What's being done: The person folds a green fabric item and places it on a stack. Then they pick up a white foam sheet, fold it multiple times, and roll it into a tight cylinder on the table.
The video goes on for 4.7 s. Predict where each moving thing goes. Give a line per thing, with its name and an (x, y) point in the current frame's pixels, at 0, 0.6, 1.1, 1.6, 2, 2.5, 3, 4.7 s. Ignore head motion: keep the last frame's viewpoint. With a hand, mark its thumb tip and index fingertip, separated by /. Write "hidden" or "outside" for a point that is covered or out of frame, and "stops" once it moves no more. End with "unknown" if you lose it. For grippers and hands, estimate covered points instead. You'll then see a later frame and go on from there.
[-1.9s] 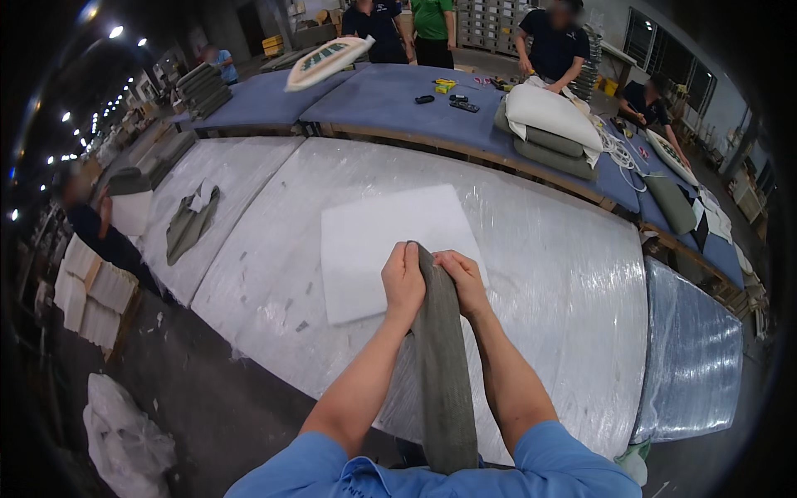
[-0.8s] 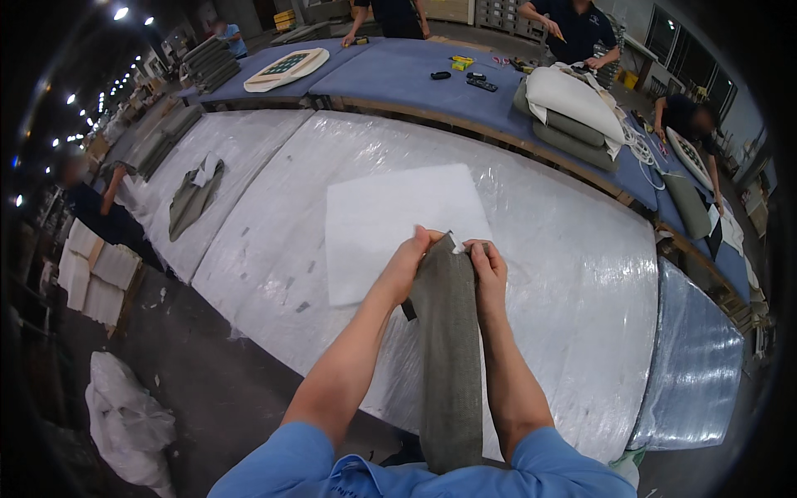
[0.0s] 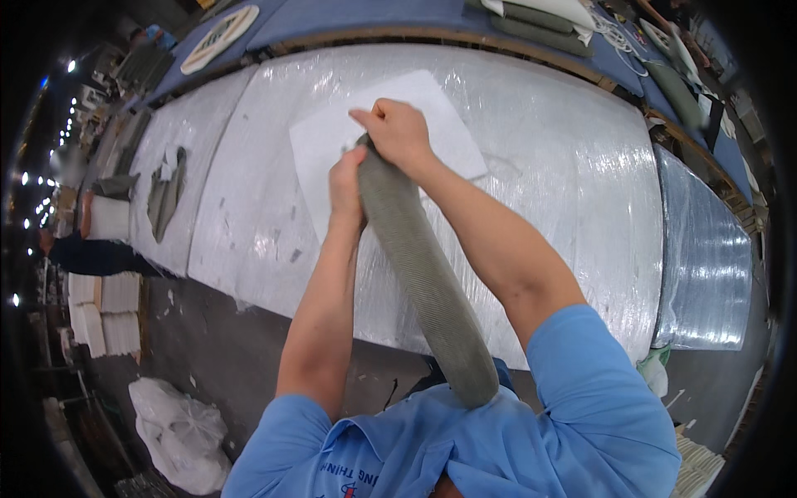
green fabric-covered cushion: (426, 274) (404, 274) (461, 341) (464, 349) (469, 349) (476, 357) (472, 357) (471, 347)
left hand: (355, 146)/(373, 148) (297, 312)/(314, 286) (372, 342)/(391, 339) (390, 383)/(381, 374) (401, 357)/(391, 374) (397, 331)/(391, 348) (419, 306)/(401, 299) (392, 333)/(392, 331)
right hand: (364, 112)/(379, 125) (533, 173)/(506, 188) (587, 278)/(574, 292) (539, 327)/(555, 300) (513, 310)/(536, 308) (487, 280)/(517, 278) (474, 264)/(478, 257) (489, 259)/(490, 263)

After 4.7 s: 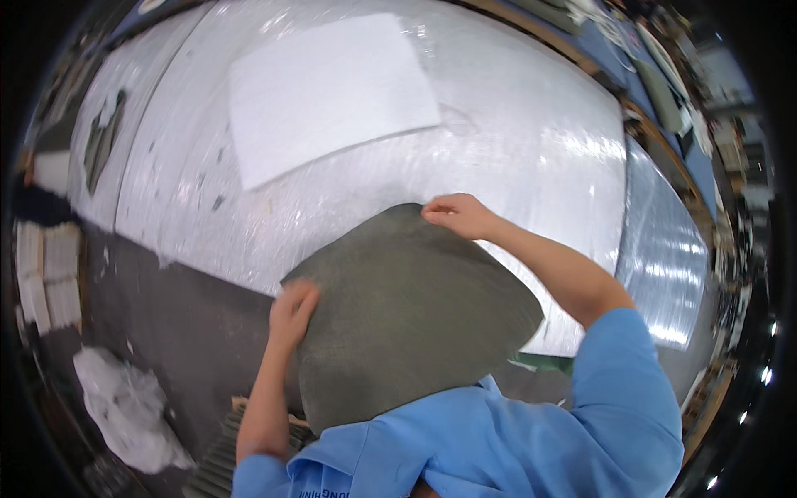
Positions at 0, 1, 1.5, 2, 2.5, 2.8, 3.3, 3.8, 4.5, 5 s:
green fabric-covered cushion: (405, 317) (381, 266) (491, 273) (524, 342) (450, 370) (401, 349) (386, 324) (385, 307) (398, 323) (399, 324)
left hand: (313, 299)/(314, 295) (251, 303)/(286, 284) (448, 399)/(413, 314) (477, 394)/(515, 359) (391, 369)/(427, 355) (384, 413)/(417, 370) (378, 305)/(369, 274) (327, 275)/(320, 259) (398, 231)/(389, 232) (397, 225)/(385, 227)
right hand: (429, 216)/(430, 221) (493, 194)/(468, 195) (571, 256)/(525, 217) (511, 405)/(578, 357) (505, 427)/(502, 414) (490, 412)/(474, 384) (399, 249)/(402, 238) (402, 226)/(412, 219) (415, 235)/(423, 239) (415, 229)/(427, 235)

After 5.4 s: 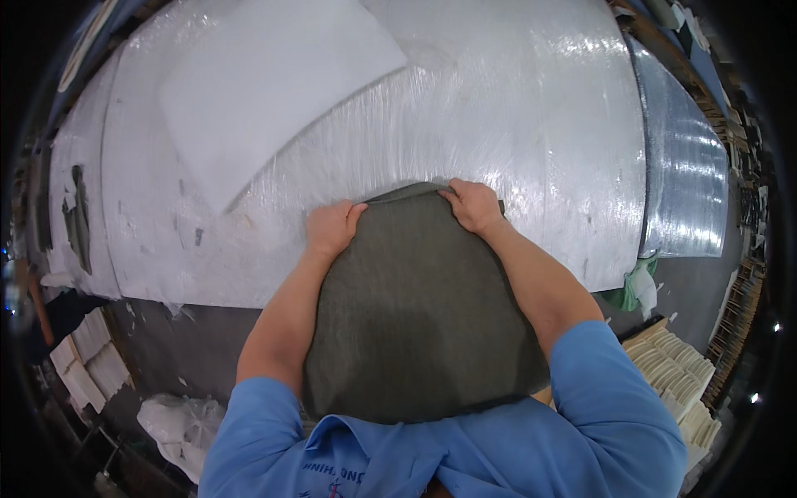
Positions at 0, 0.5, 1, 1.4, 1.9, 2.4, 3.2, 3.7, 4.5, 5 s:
green fabric-covered cushion: (417, 305) (417, 299) (419, 293) (415, 299) (424, 295) (408, 297) (352, 316) (374, 393) (358, 338) (414, 262)
left hand: (364, 205)/(347, 216) (361, 196)/(346, 211) (354, 195)/(340, 192) (341, 292)/(318, 285) (337, 235)/(327, 260) (281, 325)/(299, 301) (138, 249)/(174, 209) (271, 389)/(248, 283) (416, 392)/(329, 332) (485, 321)/(406, 237)
right hand: (440, 189)/(455, 195) (438, 185)/(452, 190) (438, 184)/(453, 182) (512, 277)/(514, 263) (479, 207)/(501, 226) (535, 248)/(520, 242) (437, 311)/(410, 301) (429, 435)/(388, 289) (301, 192)/(283, 94) (351, 24)/(329, 6)

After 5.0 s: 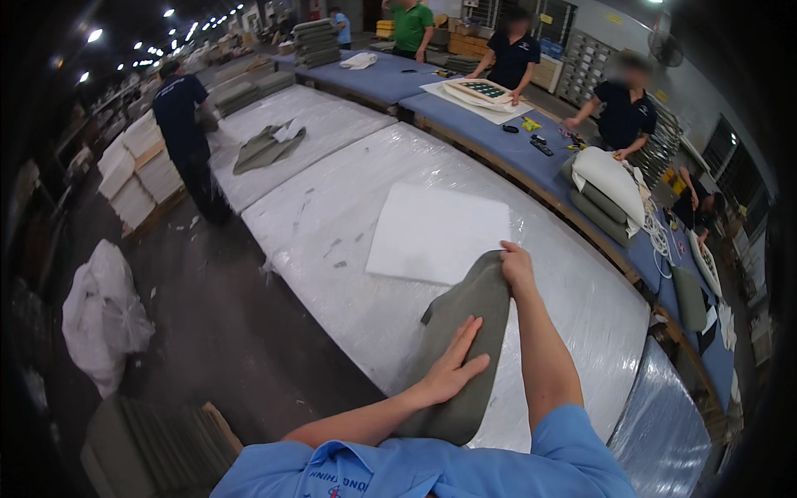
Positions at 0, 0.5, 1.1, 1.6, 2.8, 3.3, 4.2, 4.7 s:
green fabric-covered cushion: (458, 349) (490, 355) (404, 360) (240, 367) (83, 459) (108, 490) (111, 497) (111, 497)
left hand: (486, 359)/(477, 319) (423, 377)/(419, 389) (389, 373)/(374, 378) (202, 403)/(199, 393) unknown
right hand: (502, 254)/(500, 241) (551, 297)/(548, 294) (402, 306)/(408, 289) (301, 333)/(316, 303) (69, 421)/(76, 438) (105, 490)/(112, 488) (133, 466)/(137, 468) (278, 389)/(285, 387)

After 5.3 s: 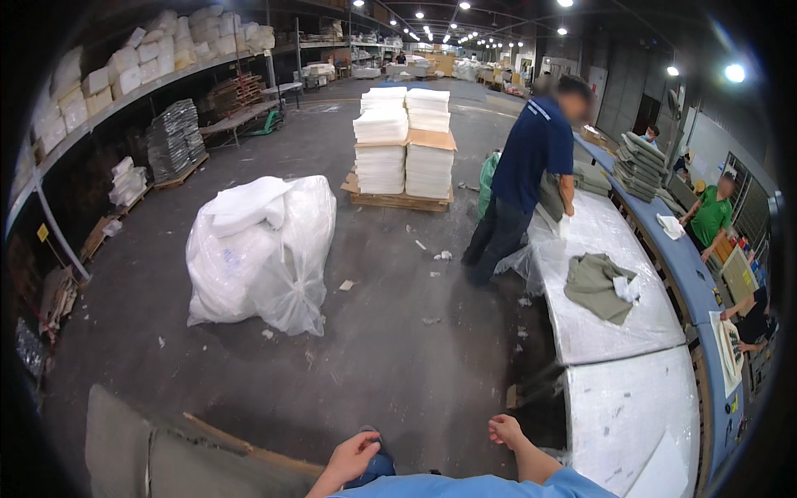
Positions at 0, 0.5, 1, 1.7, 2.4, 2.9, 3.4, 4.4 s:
left hand: (376, 446)/(376, 436) (387, 266)/(390, 262) (358, 239)/(353, 244) (377, 161)/(374, 165) (443, 137)/(438, 135) stops
right hand: (487, 422)/(488, 422) (473, 390)/(474, 392) (467, 257)/(467, 261) (439, 225)/(443, 232) (472, 151)/(482, 150) (496, 156)/(506, 151) (516, 154)/(518, 152) (519, 155)/(524, 152)

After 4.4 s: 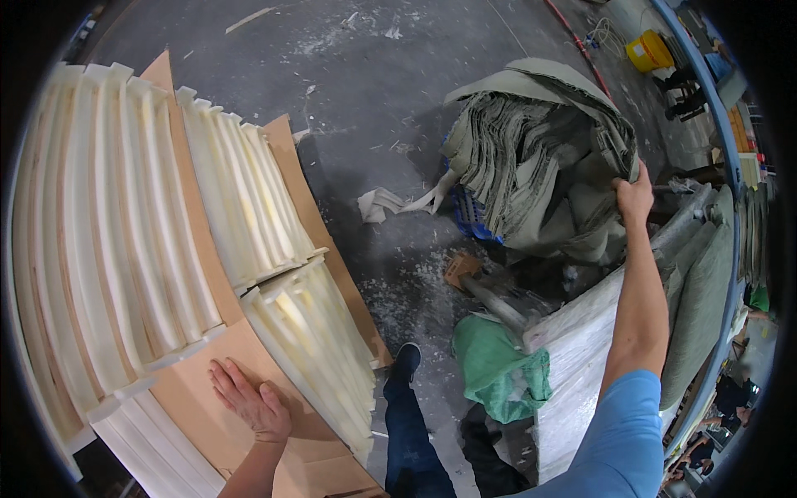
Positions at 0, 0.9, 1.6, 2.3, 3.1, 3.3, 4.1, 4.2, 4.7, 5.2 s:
bundle of green fabric covers: (567, 143) (593, 174) outside outside outside outside outside outside outside outside
left hand: (262, 384)/(225, 362) (270, 375)/(232, 354) (276, 398)/(248, 359) outside outside outside outside outside outside outside
right hand: (615, 177)/(633, 152) (642, 227)/(658, 206) outside outside outside outside outside outside outside outside

